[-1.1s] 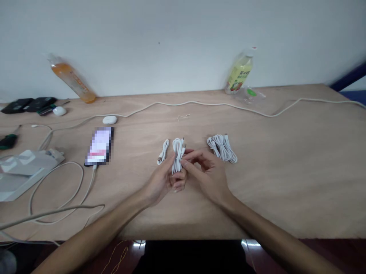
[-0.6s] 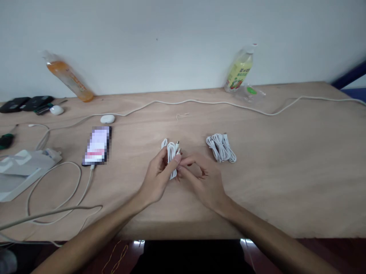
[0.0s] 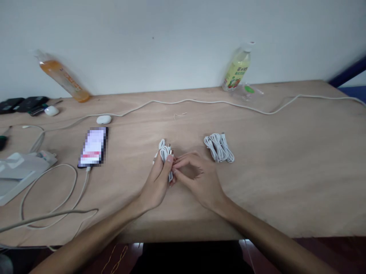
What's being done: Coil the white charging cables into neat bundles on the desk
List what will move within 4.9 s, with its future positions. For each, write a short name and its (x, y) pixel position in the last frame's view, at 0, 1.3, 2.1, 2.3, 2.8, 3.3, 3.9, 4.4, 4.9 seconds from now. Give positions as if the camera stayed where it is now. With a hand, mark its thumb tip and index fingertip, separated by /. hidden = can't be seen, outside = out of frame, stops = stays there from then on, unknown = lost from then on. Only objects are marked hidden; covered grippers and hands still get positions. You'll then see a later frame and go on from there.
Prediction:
coiled white charging cable: (168, 161) (169, 164) (177, 158) (178, 157) (177, 154) stops
left hand: (176, 153)/(176, 160) (177, 150)/(177, 160) (176, 152)/(179, 145) (178, 155)/(182, 146) (185, 162)/(180, 142) (183, 160)/(182, 171) (181, 159)/(185, 164) (185, 159)/(179, 169) (184, 161)/(177, 168)
right hand: (173, 168)/(172, 173) (177, 166)/(171, 170) (185, 159)/(181, 163) (184, 159)/(180, 164) (185, 159)/(180, 162) (185, 158)/(180, 161) (183, 160)/(177, 161) (182, 160)/(173, 158) (186, 159)/(177, 165)

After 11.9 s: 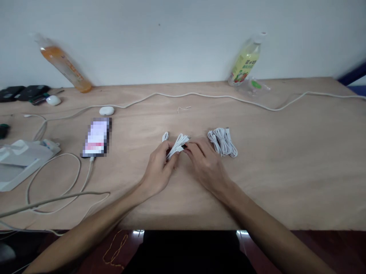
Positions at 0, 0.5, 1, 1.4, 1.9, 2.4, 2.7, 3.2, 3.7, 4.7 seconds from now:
left hand: (179, 151)/(178, 156) (181, 150)/(179, 155) (188, 153)/(189, 144) (188, 149)/(185, 151) (183, 150)/(180, 147) (183, 142)/(179, 150) (185, 144)/(179, 151) (181, 150)/(179, 152) (179, 151)/(176, 152) (187, 151)/(184, 150)
right hand: (185, 149)/(178, 149) (187, 148)/(182, 152) (188, 147)/(184, 150) (184, 148)/(184, 155) (183, 149)/(182, 152) (181, 148)/(181, 156) (178, 151)/(181, 158) (183, 154)/(181, 156) (179, 155)/(181, 158) (179, 156)/(183, 163)

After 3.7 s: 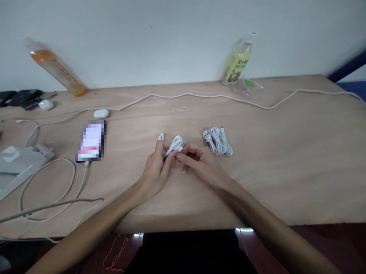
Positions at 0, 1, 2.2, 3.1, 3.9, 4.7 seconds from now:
coiled white charging cable: (174, 146) (170, 152) (175, 155) (176, 155) (174, 153) (176, 162)
left hand: (175, 152)/(172, 153) (182, 152)/(180, 151) (180, 153)/(177, 139) (178, 150)/(177, 146) (178, 153)/(178, 148) (178, 150)/(179, 147)
right hand: (174, 156)/(176, 160) (175, 158)/(179, 165) (181, 158)/(187, 164) (181, 156)/(185, 162) (177, 156)/(179, 160) (177, 157)/(176, 165)

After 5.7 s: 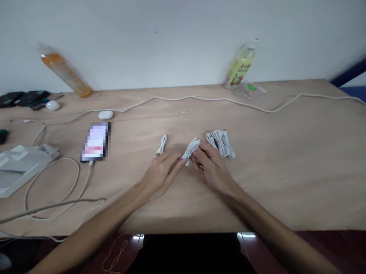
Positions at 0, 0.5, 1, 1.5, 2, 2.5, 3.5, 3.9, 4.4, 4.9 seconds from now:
coiled white charging cable: (190, 150) (187, 153) (185, 158) (182, 164) (187, 152) (181, 155) (186, 159) (182, 150) stops
left hand: (184, 160)/(188, 164) (187, 157)/(190, 176) (183, 159)/(180, 146) (185, 149)/(181, 154) (186, 158)/(182, 154) (184, 153)/(184, 143) (182, 158)/(190, 153) (187, 155)/(188, 157) (184, 154)/(185, 154) (183, 150)/(184, 152)
right hand: (189, 146)/(195, 161) (189, 147)/(193, 163) (182, 153)/(188, 165) (183, 154)/(187, 167) (185, 148)/(190, 162) (183, 150)/(188, 166) (186, 149)/(190, 163) (188, 149)/(192, 164) (190, 145)/(193, 161) (186, 150)/(187, 156)

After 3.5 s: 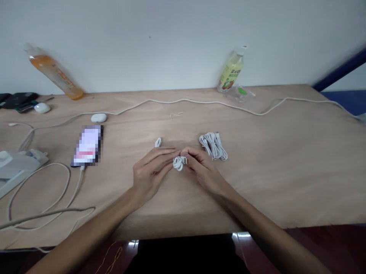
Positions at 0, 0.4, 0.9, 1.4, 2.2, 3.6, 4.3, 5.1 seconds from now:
coiled white charging cable: (180, 161) (175, 153) (175, 153) (173, 152) (172, 150) (174, 152) (173, 152) (163, 147)
left hand: (175, 161)/(182, 156) (180, 157)/(182, 159) (178, 157)/(178, 156) (176, 153)/(177, 154) (175, 155)/(177, 154) (179, 154)/(176, 152) (178, 154)/(176, 154) (167, 145)/(167, 147)
right hand: (179, 152)/(183, 166) (181, 152)/(185, 166) (183, 148)/(186, 163) (179, 153)/(180, 158) (176, 159)/(180, 157) (181, 156)/(178, 158) (178, 159)/(182, 161) (174, 163)/(174, 166)

